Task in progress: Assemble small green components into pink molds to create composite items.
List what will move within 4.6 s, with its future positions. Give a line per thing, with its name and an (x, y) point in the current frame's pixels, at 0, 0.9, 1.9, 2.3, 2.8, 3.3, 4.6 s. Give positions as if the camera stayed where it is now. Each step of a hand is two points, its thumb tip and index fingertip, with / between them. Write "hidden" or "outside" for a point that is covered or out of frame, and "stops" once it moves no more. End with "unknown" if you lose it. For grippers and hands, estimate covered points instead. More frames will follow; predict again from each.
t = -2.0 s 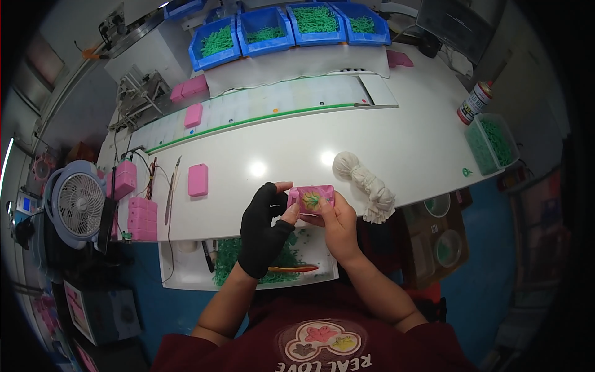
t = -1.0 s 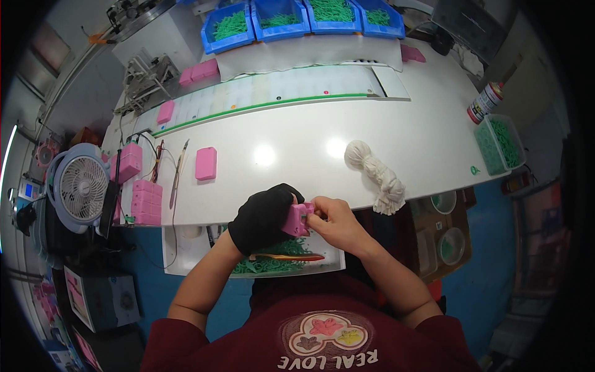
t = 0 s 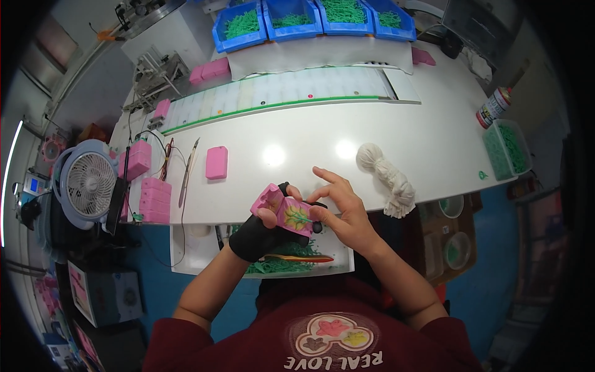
pink silicone mold: (284, 210) (289, 209) (284, 196) (264, 190) (266, 183) (292, 177) (311, 182)
small green branched piece: (299, 218) (298, 210) (299, 202) (299, 199) (308, 191) (379, 30) hidden
tied white cloth pouch: (388, 177) (388, 177) (388, 177) (388, 177) (388, 177) (388, 177) (343, 200)
left hand: (254, 214)/(300, 200) (295, 234)/(295, 184) (310, 208)/(285, 162) (280, 188)/(287, 183) (274, 177)/(291, 176) (300, 191)/(291, 175) (319, 201)/(301, 170)
right hand: (313, 214)/(313, 205) (306, 213)/(305, 214) (307, 204)/(303, 205) (311, 205)/(310, 201) (320, 197)/(322, 193) (385, 45)/(388, 46) (355, 212)/(343, 189)

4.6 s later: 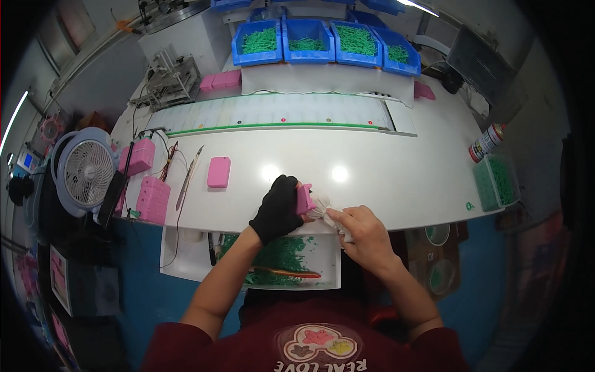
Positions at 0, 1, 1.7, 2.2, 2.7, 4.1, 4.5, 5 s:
pink silicone mold: (305, 198) (313, 200) (306, 181) (315, 109) (172, 114) stops
small green branched piece: hidden hidden hidden hidden hidden hidden (329, 165) (313, 224)
tied white cloth pouch: (335, 218) (378, 195) stops
left hand: (310, 217)/(297, 187) (309, 189)/(311, 185) (309, 193)/(320, 152) (320, 121)/(321, 97) (315, 71)/(311, 63) (289, 38)/(294, 34) (320, 166)/(317, 139) (305, 229)/(303, 208)
right hand: (344, 230)/(335, 208) (319, 203)/(324, 197) (329, 187)/(329, 180) (333, 203)/(333, 197) (333, 205)/(333, 201) (334, 204)/(334, 200) (352, 191)/(348, 185) (328, 227)/(331, 226)

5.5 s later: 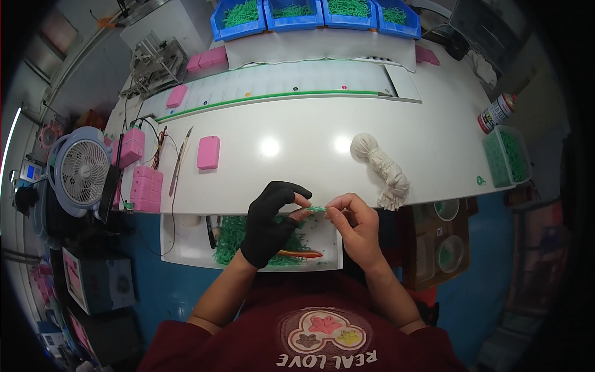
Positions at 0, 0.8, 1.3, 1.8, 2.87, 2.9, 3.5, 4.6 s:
pink silicone mold: (208, 152) (208, 152) (208, 152) (208, 152) (325, 192) (325, 190) (322, 189) (327, 192)
small green branched piece: (316, 210) (322, 210) (467, 221) hidden hidden hidden hidden hidden
left hand: (306, 213)/(304, 204) (306, 213)/(305, 201) (259, 192)/(256, 188) (226, 166)/(215, 161) (327, 222)/(316, 192) (329, 220)/(317, 190) (318, 201)/(305, 177) (323, 209)/(313, 183)
right hand: (329, 210)/(329, 209) (332, 214)/(332, 211) (466, 225)/(464, 224) (479, 204)/(479, 197) (325, 201)/(327, 180) (326, 200)/(328, 178) (329, 192)/(320, 177) (332, 197)/(329, 177)

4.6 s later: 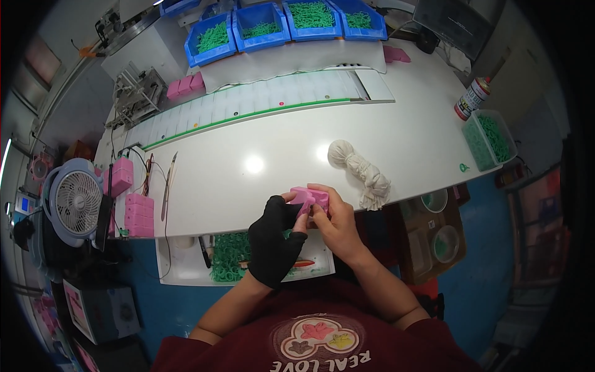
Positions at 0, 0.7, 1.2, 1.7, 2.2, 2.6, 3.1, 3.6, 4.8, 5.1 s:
pink silicone mold: (310, 201) (281, 226) (281, 229) (260, 232) (261, 235) (262, 231) (266, 228) (263, 221) (232, 208) (238, 199)
small green branched piece: hidden (282, 225) (284, 229) (259, 232) (276, 242) (272, 231) (275, 226) (277, 217) (278, 221) (288, 158)
left hand: (306, 218)/(292, 194) (299, 250)/(266, 211) (299, 255)/(268, 214) (279, 262)/(246, 219) (224, 237)/(277, 221) (253, 246)/(270, 209) (271, 253)/(269, 201) (284, 225)/(262, 189) (247, 207)/(260, 202) (241, 194)/(241, 197)
right hand: (314, 206)/(310, 187) (299, 225)/(291, 227) (293, 231)/(293, 236) (288, 244)/(285, 239) (288, 235)/(286, 230) (284, 236)/(286, 234) (284, 228)/(283, 232) (283, 223)/(282, 226) (292, 224)/(296, 219) (301, 166)/(306, 165)

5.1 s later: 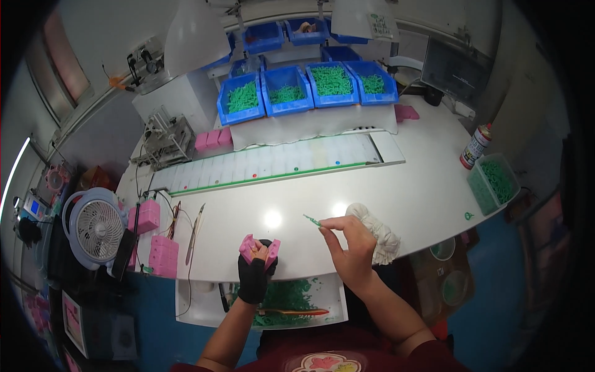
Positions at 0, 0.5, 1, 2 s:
pink silicone mold: (259, 251) (286, 249) (308, 247) (292, 248)
tied white cloth pouch: (375, 231) (375, 231) (358, 228) (382, 230)
left hand: (266, 248)/(265, 250) (295, 263)/(280, 240) (312, 261)/(299, 238) (295, 260)/(284, 238)
right hand: (324, 228)/(328, 226) (314, 98)/(318, 87) (362, 245)/(357, 224) (308, 314)/(309, 307)

